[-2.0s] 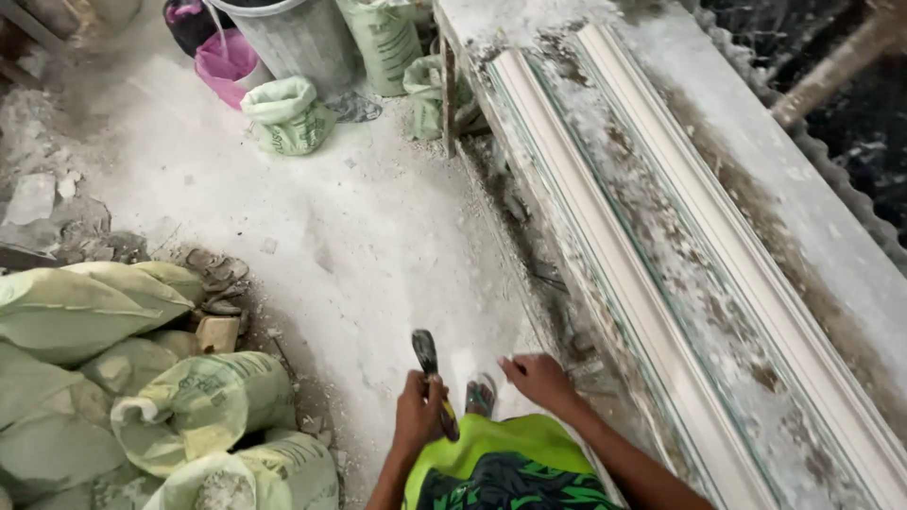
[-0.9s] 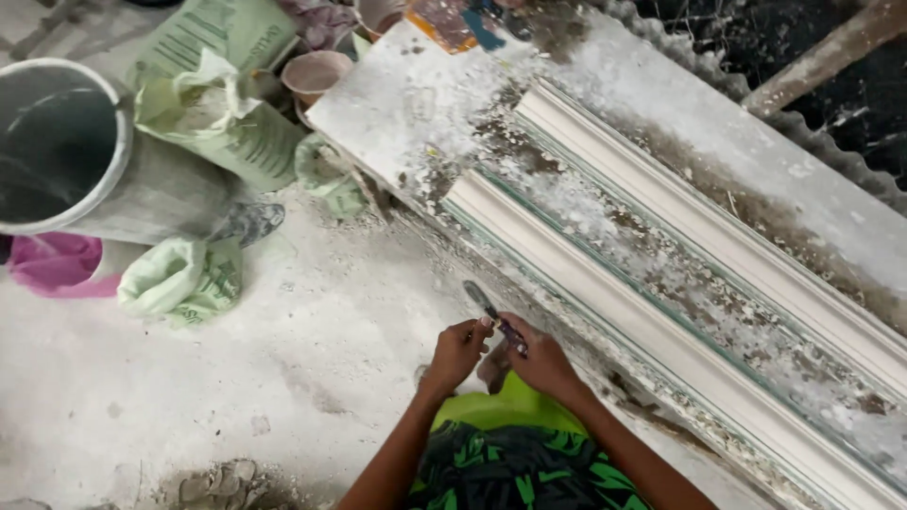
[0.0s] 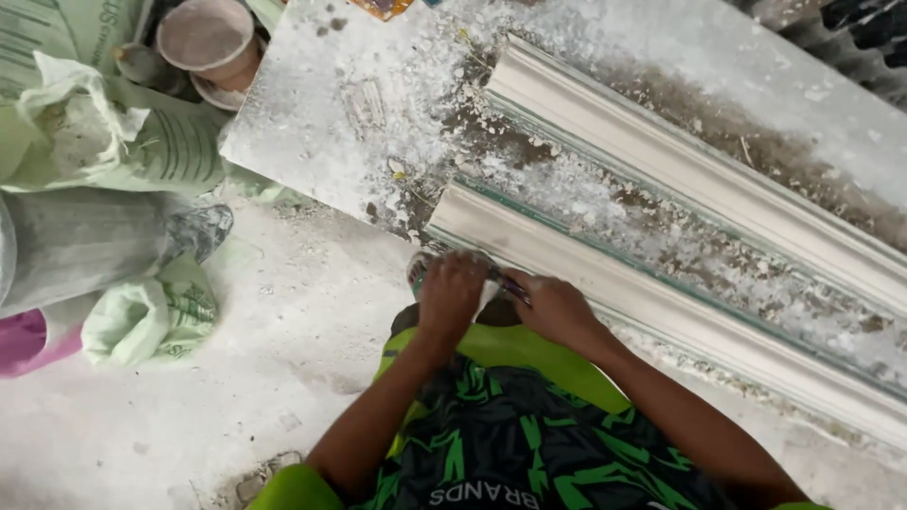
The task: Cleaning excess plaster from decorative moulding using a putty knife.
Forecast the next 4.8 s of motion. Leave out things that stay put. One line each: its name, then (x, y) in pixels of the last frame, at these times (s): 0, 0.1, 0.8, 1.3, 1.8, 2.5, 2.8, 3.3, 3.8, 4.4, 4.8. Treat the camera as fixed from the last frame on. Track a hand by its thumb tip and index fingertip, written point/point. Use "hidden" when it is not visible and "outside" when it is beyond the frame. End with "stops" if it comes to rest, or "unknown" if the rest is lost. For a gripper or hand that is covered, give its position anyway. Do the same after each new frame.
putty knife with dark handle: (499, 279) (474, 267) (514, 281) (511, 277) (451, 248) (458, 256) (522, 286) (556, 294) (495, 276) (587, 340) (539, 326)
left hand: (476, 280)/(476, 265) (458, 272)/(464, 261) (490, 282)/(486, 266) (489, 280)/(487, 267) (462, 272)/(464, 264) (430, 261)/(452, 249) (499, 291)/(517, 282) (533, 295)/(548, 287) (457, 267)/(489, 266) (552, 342)/(580, 336) (523, 336)/(534, 316)
right hand: (515, 301)/(504, 270) (493, 291)/(484, 262) (531, 300)/(515, 270) (524, 296)/(513, 268) (461, 302)/(474, 255) (648, 364)/(681, 367) (636, 344)/(685, 357) (634, 336)/(690, 354) (633, 333)/(685, 355) (634, 349)/(686, 365) (635, 359)/(681, 373)

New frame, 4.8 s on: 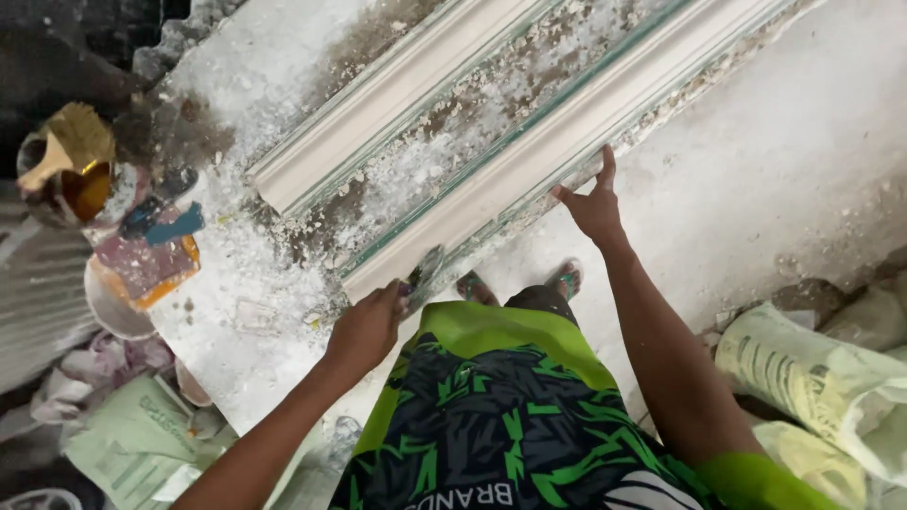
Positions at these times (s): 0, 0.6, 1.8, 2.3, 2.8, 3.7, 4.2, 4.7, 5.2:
putty knife with dark handle: (412, 283) (446, 263) (483, 257) (520, 233) (454, 294) (535, 194) (611, 139) (704, 81) (580, 200)
left hand: (404, 307)/(403, 282) (441, 274)/(436, 262) (466, 279)/(469, 247) (499, 269)/(510, 237) (424, 333)/(438, 296) (525, 210)/(518, 194) (598, 155)/(603, 136) (684, 100)/(689, 83) (546, 232)/(563, 204)
right hand: (555, 190)/(611, 146) (561, 189)/(617, 146) (568, 193)/(623, 169) (569, 193)/(625, 175) (582, 198)/(629, 177) (670, 211)/(671, 203) (718, 117)/(721, 125) (697, 109)/(750, 68) (704, 123)/(765, 70)

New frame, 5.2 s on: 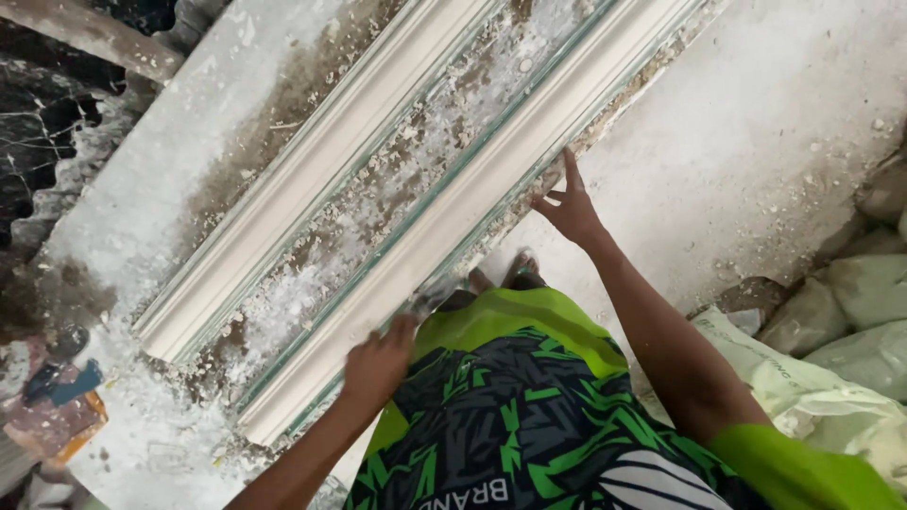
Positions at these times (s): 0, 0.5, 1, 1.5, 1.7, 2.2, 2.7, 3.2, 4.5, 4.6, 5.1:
putty knife with dark handle: (422, 306) (503, 219) (491, 214) (412, 246) (392, 266) (399, 296) (517, 187) (419, 311) (580, 169) (554, 202) (675, 135)
left hand: (395, 346)/(405, 316) (488, 250)/(489, 236) (476, 243)/(476, 223) (407, 271)/(412, 247) (378, 294)/(382, 269) (385, 327)/(391, 297) (498, 215)/(507, 188) (394, 342)/(406, 314) (577, 199)/(566, 164) (548, 229)/(542, 202) (659, 161)/(660, 140)
right hand: (530, 200)/(568, 143) (546, 192)/(562, 152) (574, 187)/(571, 181) (561, 173)/(586, 141) (529, 192)/(567, 143) (525, 195)/(574, 144) (535, 192)/(580, 140) (539, 191)/(589, 140) (662, 180)/(650, 172) (673, 164)/(668, 169) (699, 134)/(740, 88)

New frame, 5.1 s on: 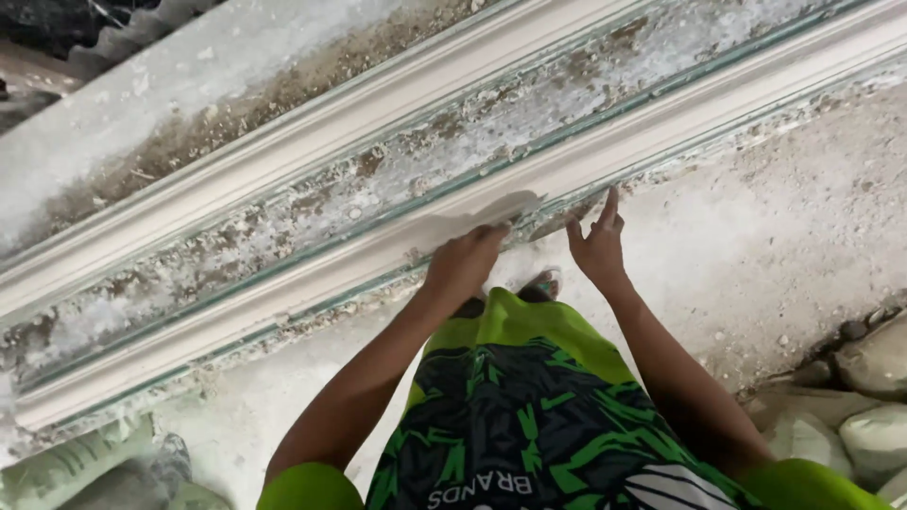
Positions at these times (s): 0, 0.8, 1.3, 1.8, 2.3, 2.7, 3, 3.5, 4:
putty knife with dark handle: (512, 225) (559, 202) (502, 231) (512, 226) (613, 193) (438, 286) (512, 262) (436, 299) (600, 220)
left hand: (489, 246)/(497, 226) (536, 222)/(552, 197) (484, 252)/(500, 222) (498, 239)/(507, 218) (587, 207)/(594, 197) (410, 318)/(428, 285) (489, 293)/(503, 263) (410, 328)/(435, 299) (576, 243)/(589, 220)
right hand: (569, 223)/(619, 190) (575, 220)/(610, 185) (573, 216)/(613, 188) (601, 230)/(611, 210) (629, 226)/(654, 200) (615, 220)/(655, 185) (613, 221)/(655, 188) (620, 224)/(663, 193) (593, 229)/(644, 196)

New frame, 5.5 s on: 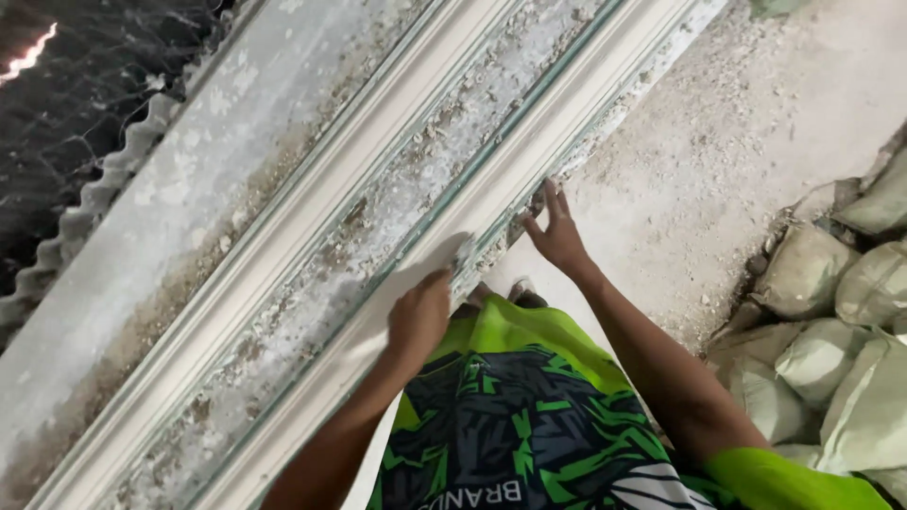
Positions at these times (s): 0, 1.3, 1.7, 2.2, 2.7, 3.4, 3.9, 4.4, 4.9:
putty knife with dark handle: (453, 266) (485, 235) (438, 318) (458, 295) (488, 264) (494, 251) (473, 258) (481, 244) (483, 244)
left hand: (444, 287)/(448, 268) (475, 252)/(480, 232) (418, 351)/(428, 320) (441, 328)/(444, 300) (465, 295)/(475, 269) (482, 279)/(486, 257) (461, 282)/(465, 261) (474, 267)/(478, 249) (469, 270)/(472, 251)
right hand: (523, 221)/(549, 178) (524, 219)/(544, 183) (527, 217)/(551, 180) (525, 224)/(546, 188) (529, 221)/(544, 190) (524, 230)/(543, 194) (520, 231)/(538, 195) (511, 236)/(530, 201) (506, 246)/(525, 210)

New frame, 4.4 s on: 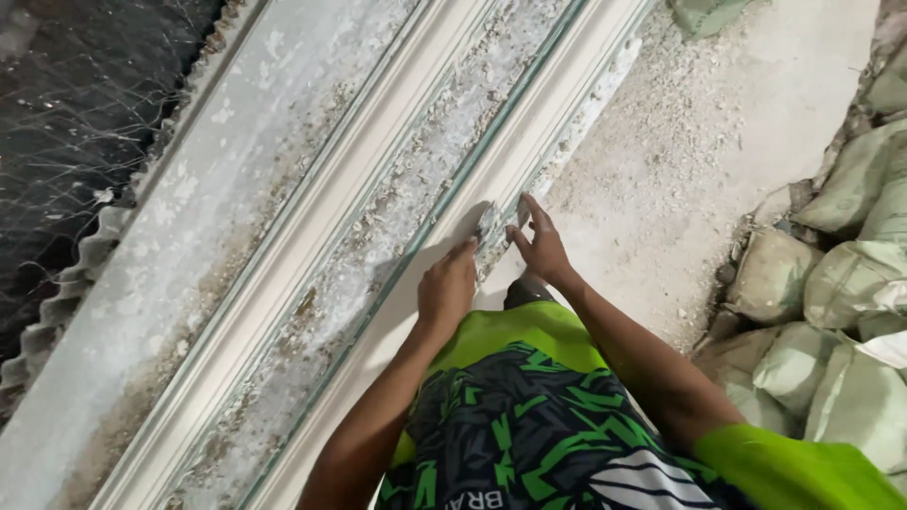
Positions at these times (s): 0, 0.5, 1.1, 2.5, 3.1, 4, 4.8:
putty knife with dark handle: (478, 237) (479, 236) (477, 233) (519, 214) (448, 267) (490, 227) (459, 274)
left hand: (472, 260)/(474, 242) (466, 263)/(468, 244) (468, 252)/(473, 234) (511, 245)/(504, 229) (443, 290)/(441, 268) (486, 250)/(484, 228) (440, 306)/(445, 275)
right hand: (509, 228)/(525, 191) (504, 237)/(520, 201) (493, 249)/(512, 205) (509, 236)/(506, 211) (512, 224)/(531, 186) (513, 228)/(535, 186) (519, 224)/(539, 180)

